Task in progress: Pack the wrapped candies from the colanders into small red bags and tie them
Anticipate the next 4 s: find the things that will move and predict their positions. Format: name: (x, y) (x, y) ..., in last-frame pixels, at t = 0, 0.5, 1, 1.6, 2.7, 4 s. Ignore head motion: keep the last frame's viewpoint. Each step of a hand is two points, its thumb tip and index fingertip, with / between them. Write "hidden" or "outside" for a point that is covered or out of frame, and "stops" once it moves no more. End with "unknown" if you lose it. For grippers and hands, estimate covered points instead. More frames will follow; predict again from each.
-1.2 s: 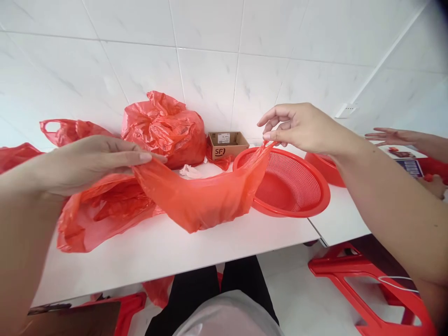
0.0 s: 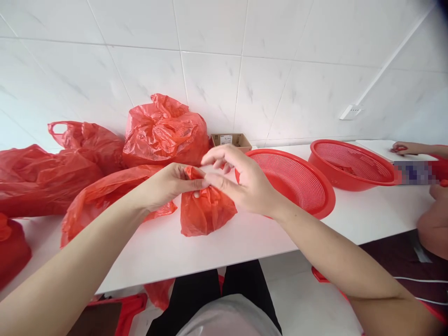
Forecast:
small red plastic bag: (206, 205) (208, 213) (221, 202) (213, 215) (213, 216) (198, 227)
left hand: (211, 185)/(205, 192) (198, 180)/(208, 169) (204, 212)/(212, 220) (216, 188)/(215, 186) (210, 197)/(202, 202) (202, 199)/(201, 200)
right hand: (207, 175)/(203, 167) (207, 180)/(202, 186) (216, 162)/(220, 170) (200, 177)/(202, 182) (216, 193)/(218, 197) (215, 213)/(213, 220)

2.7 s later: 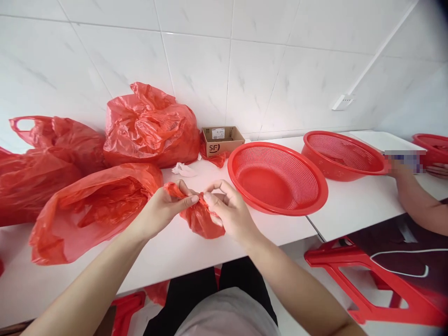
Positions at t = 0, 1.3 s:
small red plastic bag: (203, 217) (188, 229)
right hand: (206, 192)/(209, 196) (207, 212)/(205, 220)

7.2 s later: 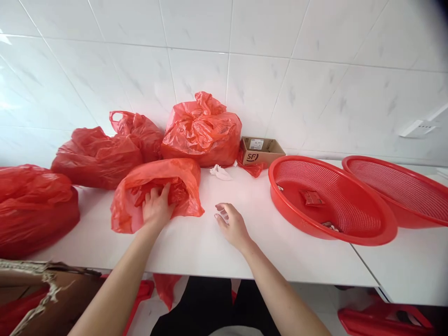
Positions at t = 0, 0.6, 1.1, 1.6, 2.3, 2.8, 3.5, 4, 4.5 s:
small red plastic bag: hidden hidden hidden (147, 200) (215, 198) (248, 237) (255, 247) (252, 245) (238, 235)
left hand: (175, 200)/(169, 185) (173, 183)/(174, 187) (182, 183)/(182, 182) (121, 201)/(136, 196) (168, 202)/(199, 209) (245, 255)/(242, 230) (234, 245)/(238, 221) (222, 230)/(225, 220) (199, 212)/(199, 209)
right hand: (217, 214)/(215, 207) (188, 199)/(200, 174) (196, 191)/(204, 173) (186, 200)/(189, 185) (231, 198)/(226, 190) (266, 214)/(263, 208) (273, 238)/(268, 232) (290, 254)/(280, 232) (281, 258)/(268, 234)

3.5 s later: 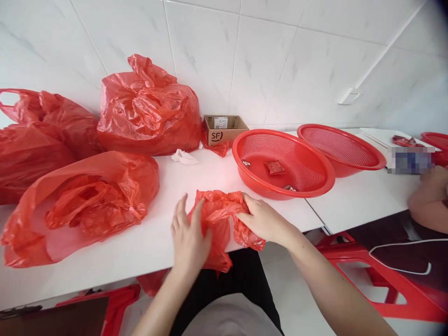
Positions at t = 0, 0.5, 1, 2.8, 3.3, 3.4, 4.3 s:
small red plastic bag: (223, 224) (213, 224) (204, 218) (216, 228) (219, 229) (212, 222) (207, 226)
handful of red and gold wrapped candies: (276, 167) (276, 167) (276, 167) (274, 162) (225, 216) (228, 210) (227, 211)
left hand: (202, 228)/(204, 204) (183, 217)/(187, 206) (154, 204)/(153, 201) (179, 200)/(169, 185) (190, 207)/(182, 190) (187, 218)/(180, 194) (168, 233)/(141, 203)
right hand: (238, 211)/(234, 207) (247, 222)/(237, 204) (249, 227)/(236, 209) (272, 168)/(271, 166) (230, 211)/(218, 206) (239, 205)/(225, 199) (287, 189)/(285, 187)

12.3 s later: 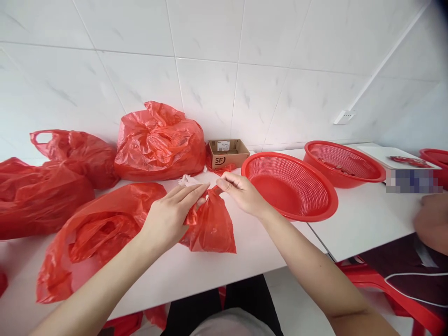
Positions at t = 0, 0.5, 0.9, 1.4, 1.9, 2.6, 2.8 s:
small red plastic bag: (210, 224) (214, 205) (209, 224) (202, 238) (205, 236) (218, 246) (214, 244)
left hand: (195, 202)/(206, 188) (206, 225)/(211, 228) (198, 224)/(205, 215) (207, 229)/(211, 221) (206, 224)/(209, 218) (214, 223)/(213, 237) (207, 220)/(210, 237)
right hand: (215, 180)/(219, 192) (224, 169)/(227, 178) (220, 193)/(219, 199) (216, 209)/(216, 215) (213, 211)/(212, 216) (204, 208)/(199, 187) (216, 206)/(213, 198)

